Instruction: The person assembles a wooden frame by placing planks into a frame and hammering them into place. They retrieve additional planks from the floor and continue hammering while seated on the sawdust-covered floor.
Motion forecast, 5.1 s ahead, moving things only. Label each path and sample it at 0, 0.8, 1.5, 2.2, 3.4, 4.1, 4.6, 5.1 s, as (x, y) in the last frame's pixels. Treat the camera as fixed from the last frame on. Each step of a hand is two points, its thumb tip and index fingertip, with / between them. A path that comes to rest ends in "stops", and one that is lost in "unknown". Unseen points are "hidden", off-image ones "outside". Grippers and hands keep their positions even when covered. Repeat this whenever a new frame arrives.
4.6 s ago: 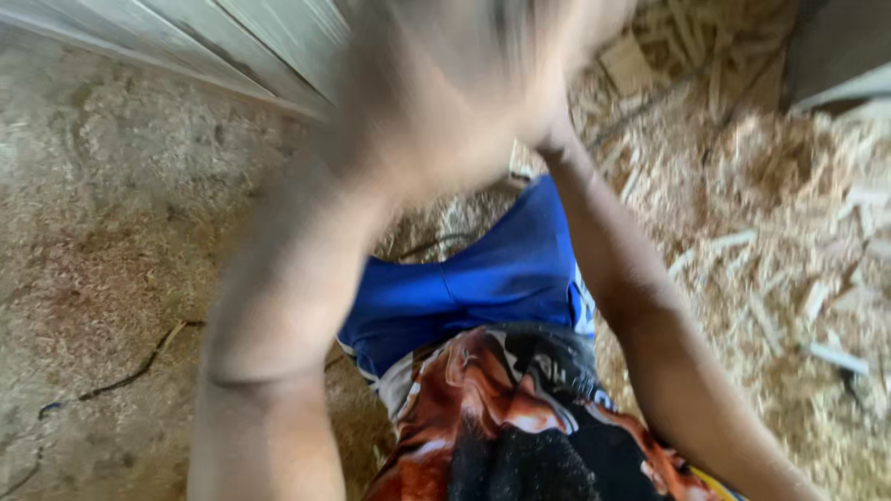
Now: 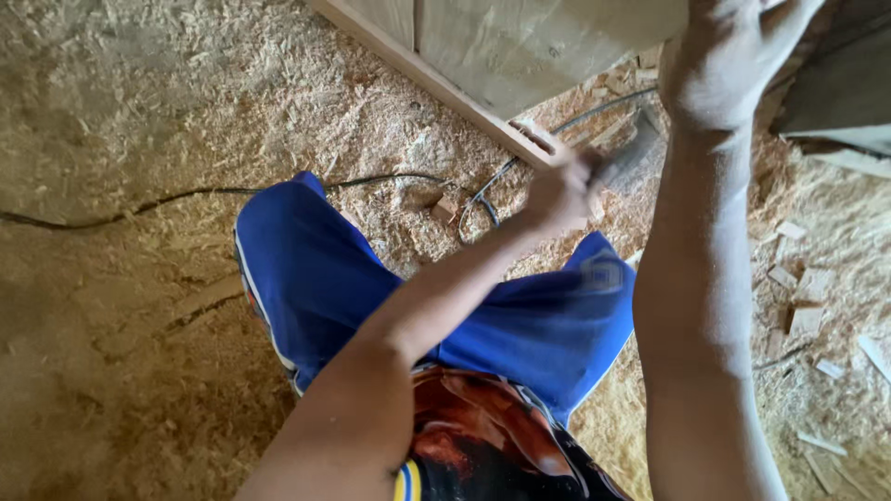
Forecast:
claw hammer: (607, 167) (610, 173) (132, 300) outside outside outside hidden hidden
left hand: (605, 165)/(596, 139) (609, 160)/(600, 148) (166, 294)/(155, 309) outside outside outside unknown

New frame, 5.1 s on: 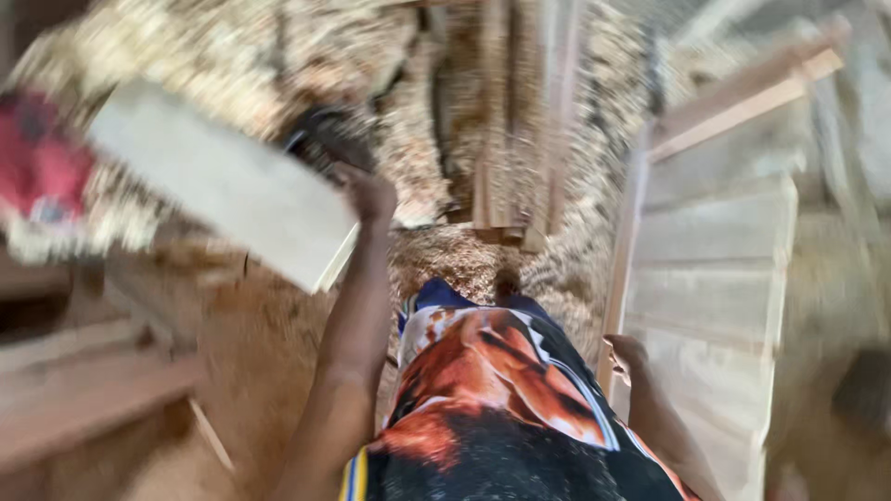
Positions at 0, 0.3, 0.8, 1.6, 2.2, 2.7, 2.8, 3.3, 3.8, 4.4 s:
claw hammer: (331, 156) (317, 168) hidden hidden hidden hidden hidden hidden hidden hidden
left hand: (375, 176)/(329, 165) (379, 215)/(360, 173) (472, 354)/(487, 340) outside outside outside outside outside outside outside
right hand: (598, 328)/(597, 335) (523, 397)/(521, 405) outside/(389, 495) outside outside outside outside outside outside outside

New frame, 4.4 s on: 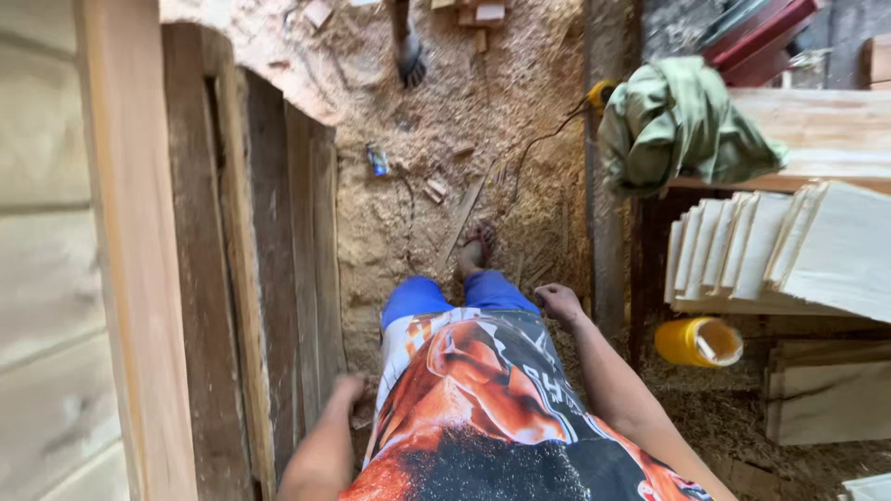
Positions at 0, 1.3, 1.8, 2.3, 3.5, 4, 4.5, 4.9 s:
grooved wooden plank with tenon ends: (489, 10) (489, 10) (489, 10) (489, 10) outside outside outside (418, 239)
left hand: (378, 368)/(369, 373) (429, 102)/(413, 100) (423, 135)/(413, 136) (419, 73)/(414, 71) (480, 11)/(467, 30) outside (402, 26)/(392, 33) (398, 214)/(415, 214)
right hand: (530, 286)/(528, 290) (457, 195)/(486, 158) (464, 289)/(482, 293) (430, 99)/(435, 92) unknown

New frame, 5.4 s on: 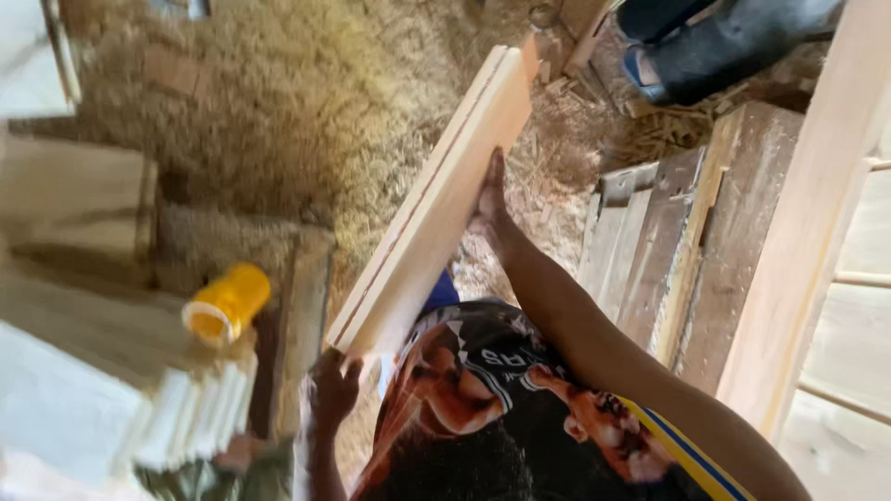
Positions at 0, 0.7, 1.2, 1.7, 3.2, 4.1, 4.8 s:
grooved wooden plank with tenon ends: (434, 205) outside outside outside outside outside outside
left hand: (356, 356)/(346, 351) (384, 107)/(364, 87) outside outside outside outside outside
right hand: (503, 132)/(449, 135) outside outside outside outside outside outside

